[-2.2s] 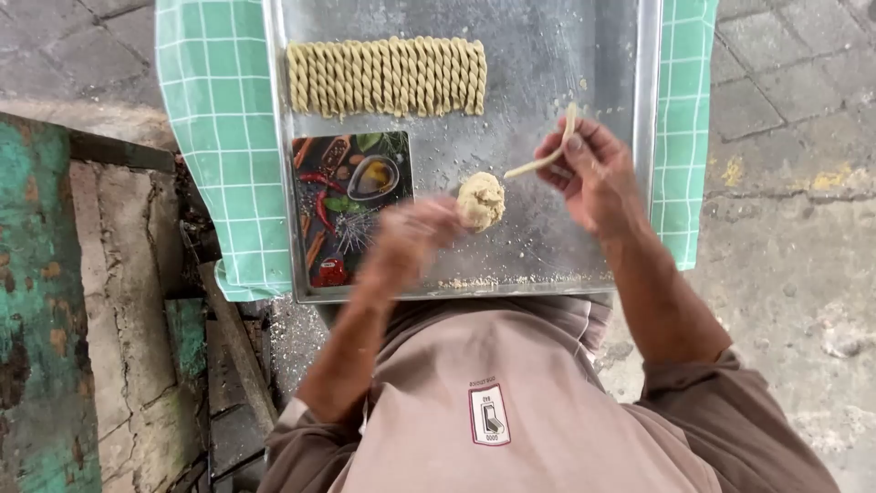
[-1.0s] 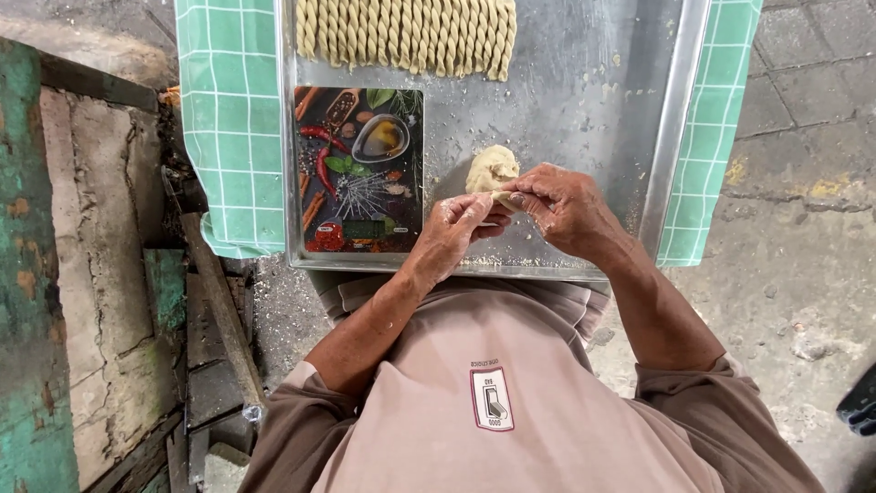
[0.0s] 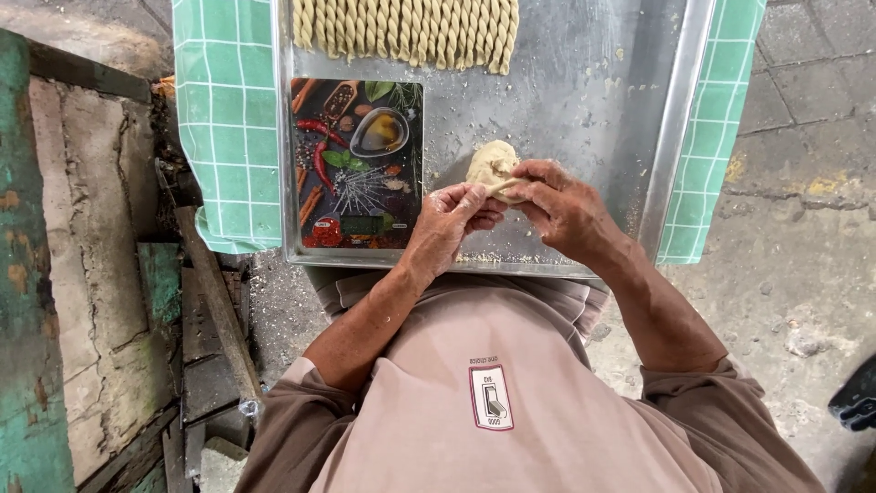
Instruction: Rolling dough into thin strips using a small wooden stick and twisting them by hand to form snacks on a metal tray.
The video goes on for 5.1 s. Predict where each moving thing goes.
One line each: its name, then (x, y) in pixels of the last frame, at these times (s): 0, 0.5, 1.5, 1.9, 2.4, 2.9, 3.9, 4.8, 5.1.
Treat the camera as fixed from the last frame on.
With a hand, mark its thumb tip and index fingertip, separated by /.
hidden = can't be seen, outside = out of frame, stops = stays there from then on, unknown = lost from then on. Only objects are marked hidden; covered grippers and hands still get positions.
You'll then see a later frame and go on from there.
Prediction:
twisted dough strip: (502, 190) (506, 198) (508, 198) (507, 202) (511, 203) (521, 203) (523, 198) (541, 180) (554, 143)
left hand: (483, 188)/(494, 197) (493, 191)/(497, 195) (487, 182)/(491, 191) (479, 182)/(483, 191) (489, 180)/(491, 191) (496, 183)/(497, 193) (492, 177)/(494, 185) (509, 170)/(506, 166) (526, 154)/(522, 147)
right hand: (511, 202)/(508, 192) (516, 193)/(519, 183) (519, 206)/(522, 201) (523, 204)/(528, 201) (526, 213)/(532, 207) (542, 211)/(544, 196) (542, 217)/(546, 205) (567, 186)/(564, 177) (584, 128)/(585, 124)

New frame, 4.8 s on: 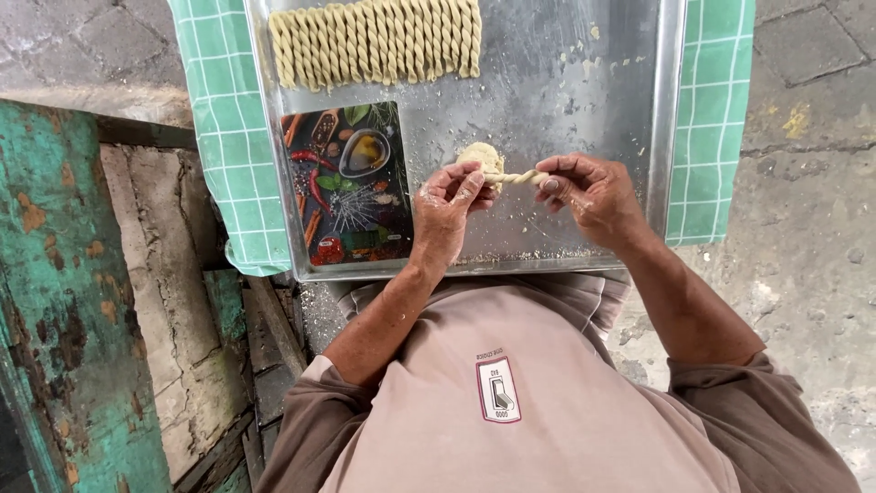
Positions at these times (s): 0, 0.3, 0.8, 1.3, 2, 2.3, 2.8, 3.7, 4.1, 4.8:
twisted dough strip: (515, 178) (521, 141) (509, 37) (485, 18) (484, 22) (483, 23) (488, 21) (489, 23) (489, 17) (481, 26)
left hand: (479, 173)/(479, 169) (493, 156)/(489, 149) (491, 96)/(493, 68) (480, 71)/(484, 51) (476, 87)/(479, 74) (473, 103)/(473, 108) (471, 104)/(478, 83) (476, 36)/(480, 26) (483, 24)/(476, 7) (478, 85)/(479, 76)
right hand: (542, 181)/(540, 172) (549, 121)/(551, 116) outside/(518, 14) outside outside outside (506, 65)/(488, 63) (517, 1)/outside (500, 2)/outside outside

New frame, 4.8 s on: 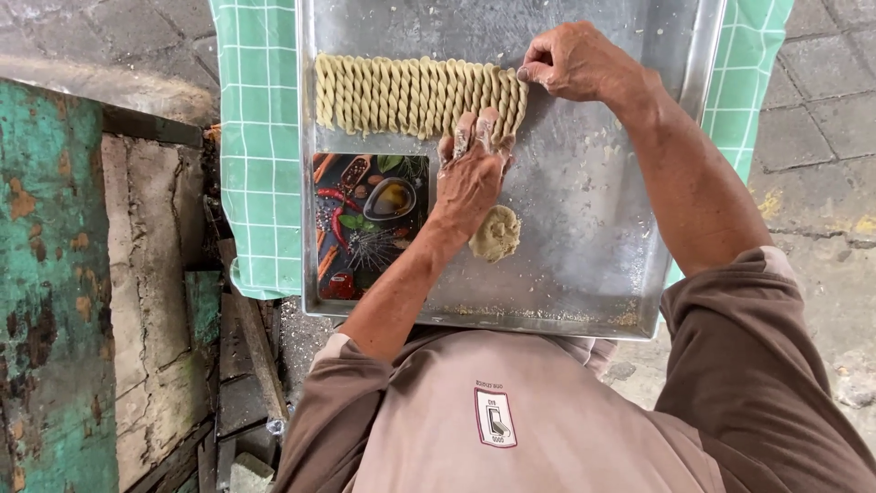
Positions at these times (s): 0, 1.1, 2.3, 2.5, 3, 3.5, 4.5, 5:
left hand: (510, 157)/(510, 146) (479, 160)/(479, 143) (488, 156)/(487, 159) (519, 146)/(505, 108) (491, 154)/(524, 132) (489, 165)/(517, 138) (489, 173)/(519, 141) (461, 179)/(486, 155)
right hand: (525, 70)/(532, 78) (518, 135)/(529, 128) (542, 97)/(535, 100) (528, 81)/(521, 78) (526, 60)/(529, 71) (522, 62)/(526, 66) (524, 65)/(526, 24) (549, 85)/(541, 92)

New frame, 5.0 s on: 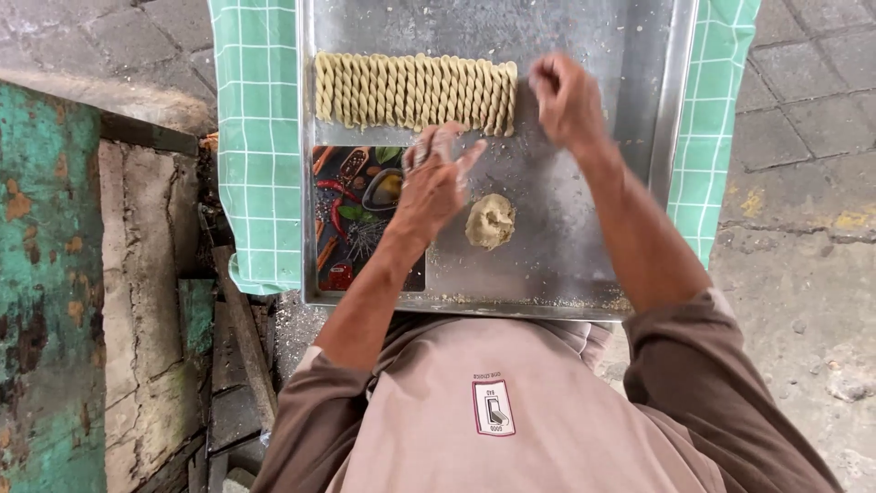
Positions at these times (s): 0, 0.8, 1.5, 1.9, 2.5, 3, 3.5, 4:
small dough piece: hidden hidden hidden hidden hidden (544, 221) (509, 234) hidden
left hand: (458, 168)/(481, 144) (457, 224)/(469, 207) (478, 235)/(491, 225) (478, 242)/(488, 234) (486, 235)/(485, 219) (497, 242)/(491, 217) (499, 241)/(505, 223) (486, 245)/(499, 238)
right hand: (540, 74)/(532, 82) (516, 177)/(513, 171) (504, 224)/(505, 223) (497, 226)/(508, 223) (511, 238)/(507, 233) (557, 232)/(558, 212) (523, 231)/(521, 225) (516, 244)/(518, 235)

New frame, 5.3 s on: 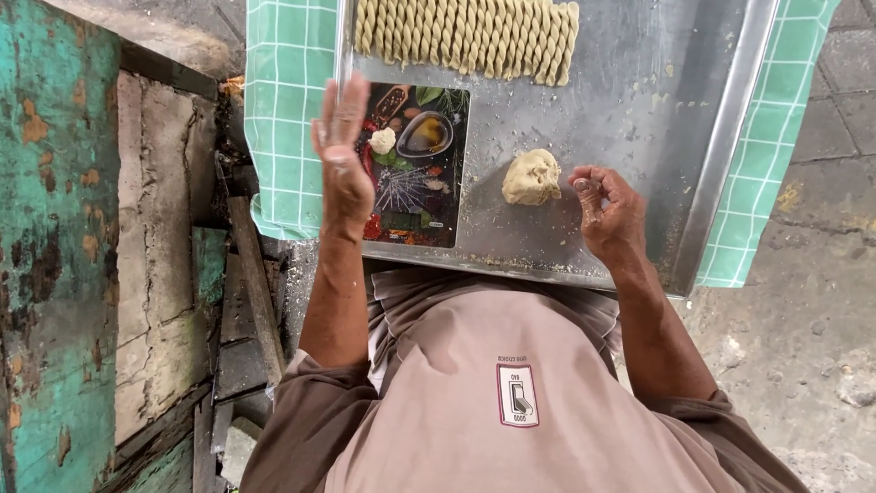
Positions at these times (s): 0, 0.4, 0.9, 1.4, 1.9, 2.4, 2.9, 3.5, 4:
small dough piece: (383, 140) (383, 140) (383, 140) (383, 140) (499, 188) (541, 206) (545, 212) (560, 184) (561, 210)
left hand: (334, 154)/(358, 83) (308, 166)/(322, 91) (315, 161)/(330, 92) (382, 132)/(367, 113) (492, 200)/(487, 191) (534, 212)/(537, 197) (530, 208)/(532, 204) (558, 195)/(549, 172) (562, 205)/(561, 212)
right hand: (579, 180)/(573, 177) (589, 176)/(578, 159) (586, 175)/(578, 163) (591, 171)/(578, 166) (504, 219)/(504, 201) (549, 199)/(548, 196) (539, 224)/(551, 191) (545, 204)/(557, 166) (567, 207)/(563, 190)

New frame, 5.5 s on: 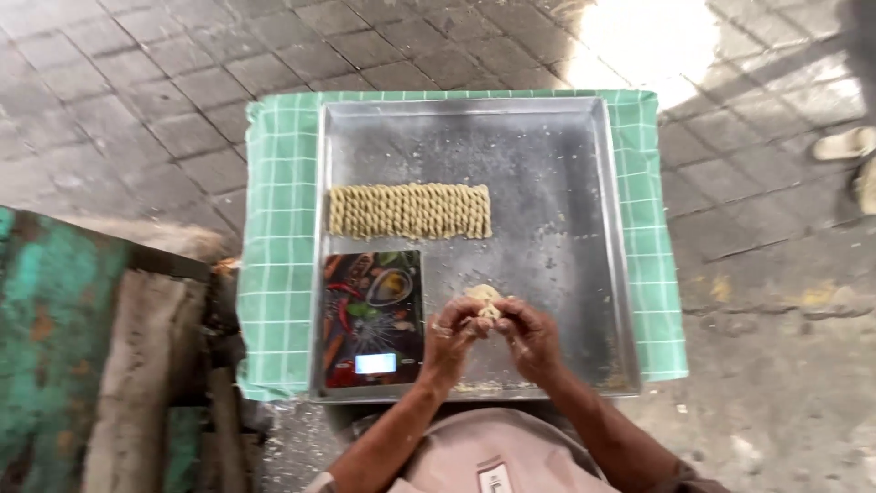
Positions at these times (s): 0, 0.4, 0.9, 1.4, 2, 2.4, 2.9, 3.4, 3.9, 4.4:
left hand: (492, 317)/(485, 310) (492, 312)/(493, 349) (492, 315)/(484, 310) (502, 325)/(504, 318) (488, 315)/(490, 311) (495, 322)/(500, 323) (495, 316)/(491, 307) (503, 325)/(503, 317) (501, 320)/(489, 317) (496, 310)/(489, 305)
right hand: (497, 320)/(495, 304) (502, 319)/(498, 303) (499, 315)/(492, 307) (505, 316)/(503, 309) (501, 323)/(501, 303) (502, 317)/(505, 304) (506, 304)/(509, 293) (505, 317)/(504, 309) (509, 317)/(501, 323) (502, 311)/(502, 291)

